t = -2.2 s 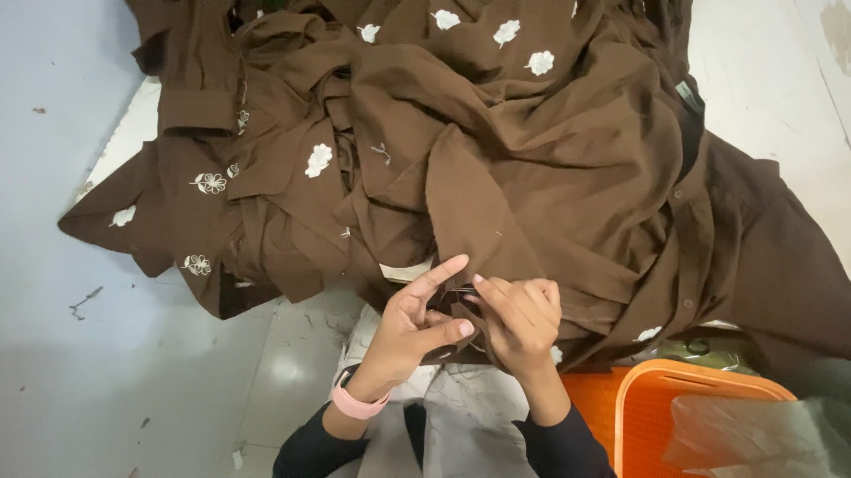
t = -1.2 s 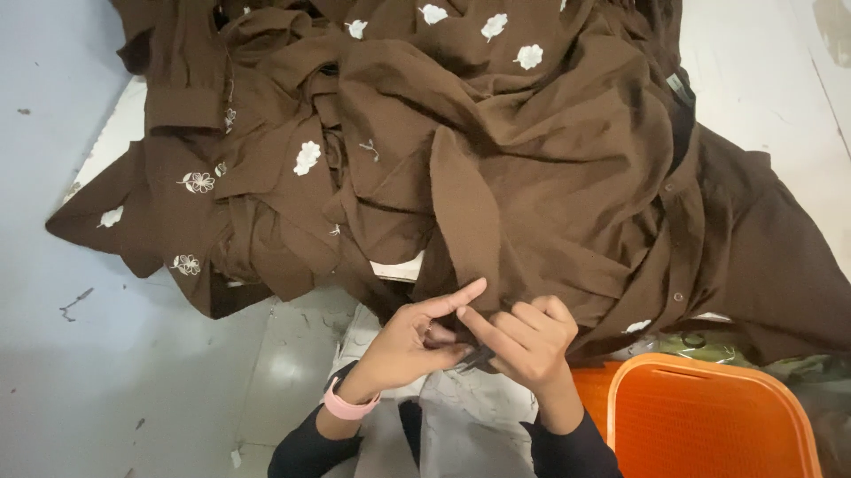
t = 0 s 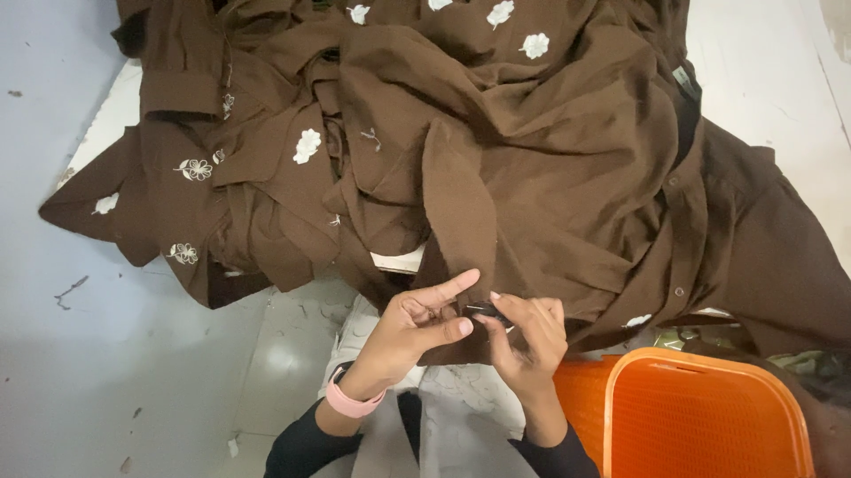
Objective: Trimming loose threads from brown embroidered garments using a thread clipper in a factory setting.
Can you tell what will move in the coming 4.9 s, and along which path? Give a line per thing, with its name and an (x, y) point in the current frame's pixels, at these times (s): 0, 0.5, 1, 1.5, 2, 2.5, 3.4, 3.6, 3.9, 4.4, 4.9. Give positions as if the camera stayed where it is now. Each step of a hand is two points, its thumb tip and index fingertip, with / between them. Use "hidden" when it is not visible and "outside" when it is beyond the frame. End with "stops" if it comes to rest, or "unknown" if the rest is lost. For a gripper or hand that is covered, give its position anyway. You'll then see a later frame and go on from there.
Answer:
black and teal thread clipper: (484, 311) (474, 311) (546, 313) (548, 324) (524, 316) (524, 318) (485, 322) (482, 327) (503, 334) (463, 322) (446, 315)
brown embroidered shirt: (565, 202) (564, 200) (564, 200) (564, 201) (561, 203) (559, 204) (557, 206) (556, 206) (557, 206) (555, 206) (546, 207)
left hand: (469, 324)/(474, 272) (470, 324)/(475, 273) (425, 285)/(424, 247) (418, 277)/(411, 239) (483, 334)/(451, 266) (464, 323)/(442, 256) (455, 324)/(444, 260) (462, 341)/(446, 271) (426, 324)/(416, 306) (401, 314)/(386, 302) (407, 311)/(390, 317)
right hand: (482, 307)/(493, 302) (476, 310)/(486, 307) (517, 304)/(552, 293) (520, 303)/(529, 293) (496, 301)/(497, 303) (496, 317)/(511, 294) (488, 328)/(492, 312) (476, 329)/(485, 310) (490, 317)/(484, 316) (431, 316)/(436, 289) (429, 320)/(440, 312)

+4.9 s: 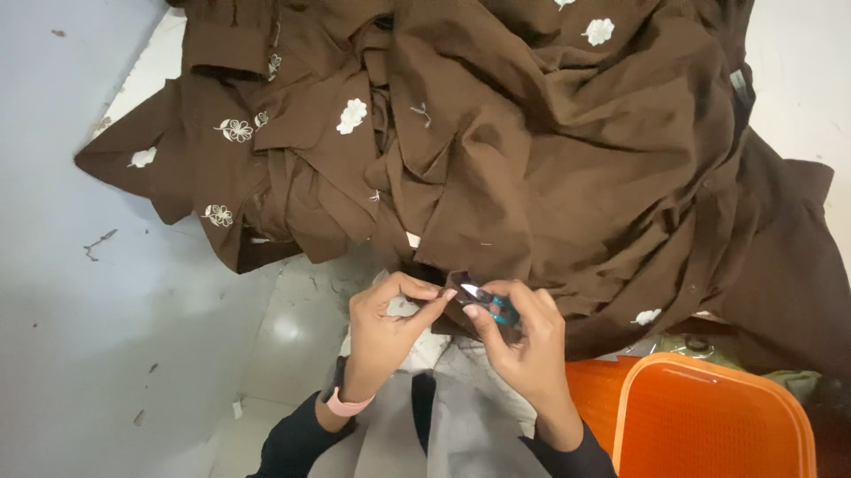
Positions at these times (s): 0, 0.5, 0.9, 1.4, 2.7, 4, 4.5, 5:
black and teal thread clipper: (489, 303) (491, 310) (509, 296) (495, 300) (624, 240) (534, 270) (528, 286) (524, 287)
left hand: (448, 295)/(432, 300) (461, 310)/(439, 294) (473, 304)/(478, 299) (471, 299)/(476, 268) (447, 287)/(418, 297) (466, 271)/(450, 267) (471, 281)/(455, 277) (474, 291)/(468, 275)
right hand: (472, 307)/(482, 299) (454, 320)/(476, 283) (483, 280)/(480, 287) (471, 295)/(487, 297) (592, 207)/(598, 208) (542, 268)/(541, 257) (545, 279)/(535, 276) (551, 283)/(530, 283)

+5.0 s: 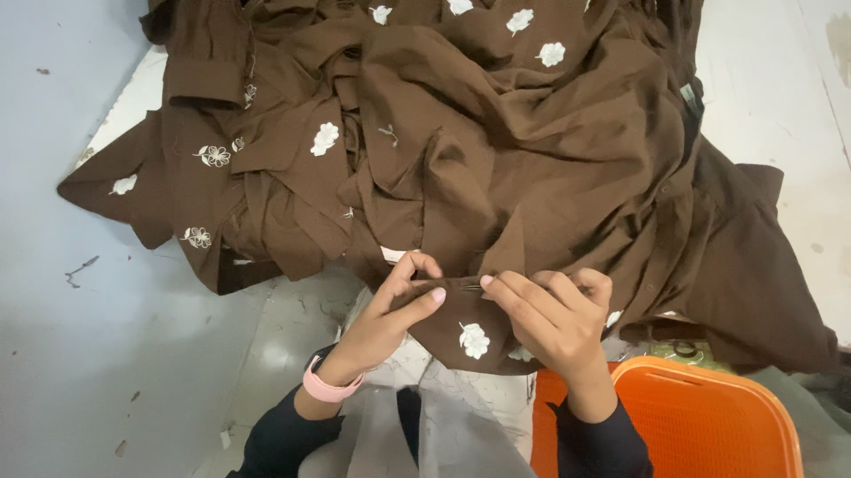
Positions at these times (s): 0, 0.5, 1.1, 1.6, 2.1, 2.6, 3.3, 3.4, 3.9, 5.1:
black and teal thread clipper: (479, 285) (463, 285) (472, 283) (474, 281) (499, 298) (493, 181) (519, 305) (534, 306) (506, 277) (489, 284)
left hand: (438, 294)/(432, 280) (448, 290)/(452, 279) (422, 273)/(446, 245) (423, 276)/(445, 247) (431, 286)/(444, 249) (453, 308)/(462, 293) (466, 287)/(460, 242) (461, 285)/(456, 240) (446, 285)/(444, 237) (445, 291)/(439, 242)
right hand: (503, 280)/(484, 281) (478, 279)/(470, 280) (474, 282)/(475, 270) (482, 276)/(481, 272) (481, 283)/(477, 271) (507, 182)/(492, 157) (496, 285)/(487, 284) (496, 293)/(493, 295) (507, 273)/(513, 261) (495, 280)/(492, 270)

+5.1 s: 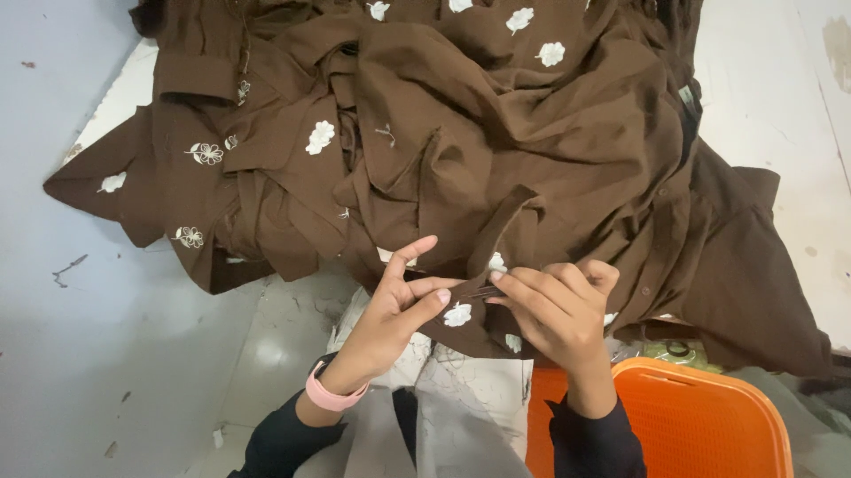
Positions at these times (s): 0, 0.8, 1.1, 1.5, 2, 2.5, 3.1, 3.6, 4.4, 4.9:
black and teal thread clipper: (489, 291) (486, 294) (487, 297) (502, 302) (534, 346) (492, 303) (483, 311) (492, 357) (522, 315) (512, 285)
left hand: (443, 296)/(438, 246) (450, 299)/(444, 245) (452, 300)/(445, 244) (449, 298)/(433, 239) (457, 287)/(418, 220) (458, 295)/(425, 224) (460, 300)/(423, 219) (453, 291)/(417, 218) (428, 275)/(390, 211) (435, 283)/(407, 228)
right hand: (495, 286)/(493, 277) (505, 283)/(496, 282) (507, 285)/(496, 287) (500, 301)/(505, 285) (486, 342)/(497, 321) (499, 298)/(500, 285) (507, 300)/(492, 299) (477, 333)/(468, 315) (483, 314)/(498, 297) (480, 293)/(515, 246)

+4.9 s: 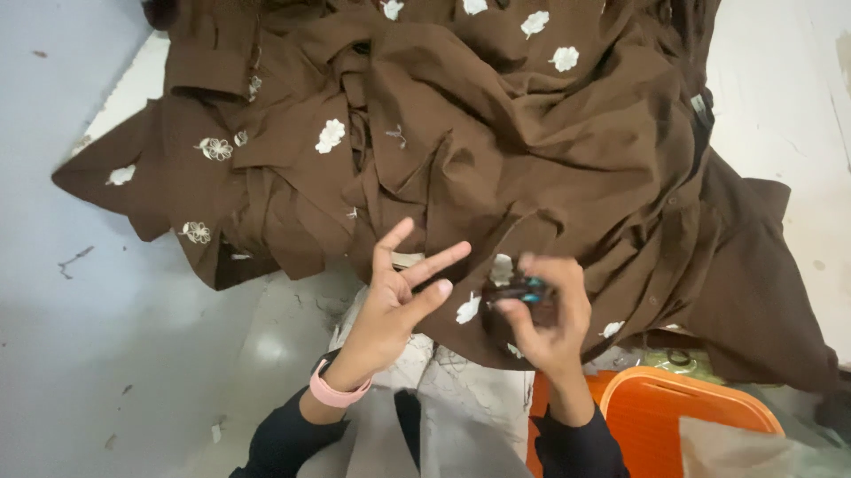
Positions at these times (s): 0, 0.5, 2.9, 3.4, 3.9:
black and teal thread clipper: (521, 291) (519, 303) (604, 330) (631, 375) (838, 235)
brown embroidered shirt: (574, 222) (575, 221) (496, 223) (483, 253) (506, 243)
left hand: (444, 287)/(416, 231) (453, 310)/(441, 314) (81, 213)/(47, 198) (49, 302)/(60, 306) (35, 319)/(28, 322)
right hand: (489, 298)/(525, 252) (473, 311)/(481, 273) (613, 318)/(606, 293) (593, 354)/(589, 334) (763, 192)/(772, 197)

